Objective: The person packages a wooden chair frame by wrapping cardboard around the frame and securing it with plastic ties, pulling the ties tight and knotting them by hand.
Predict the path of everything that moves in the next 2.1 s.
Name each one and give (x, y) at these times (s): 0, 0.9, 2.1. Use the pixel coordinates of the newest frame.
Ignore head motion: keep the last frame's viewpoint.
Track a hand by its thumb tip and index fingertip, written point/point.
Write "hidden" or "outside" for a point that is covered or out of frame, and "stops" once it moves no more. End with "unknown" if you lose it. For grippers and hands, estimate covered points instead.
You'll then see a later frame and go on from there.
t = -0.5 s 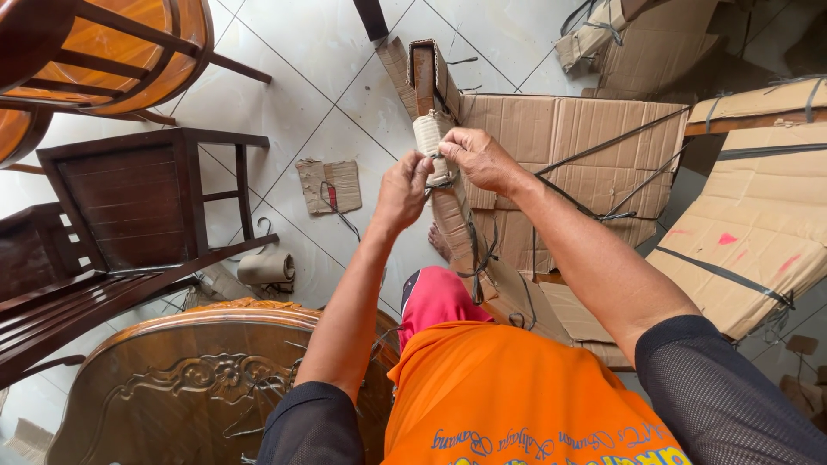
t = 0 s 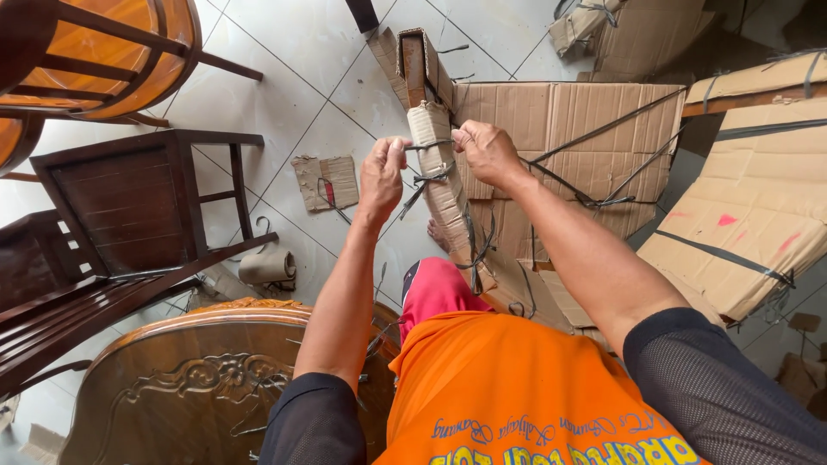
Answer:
black plastic tie: (429, 145) (431, 145) (430, 127)
left hand: (397, 139)/(409, 152) (414, 128)/(416, 124) (429, 130)/(431, 127)
right hand: (454, 132)/(458, 149) (459, 116)/(453, 136) (434, 134)/(429, 133)

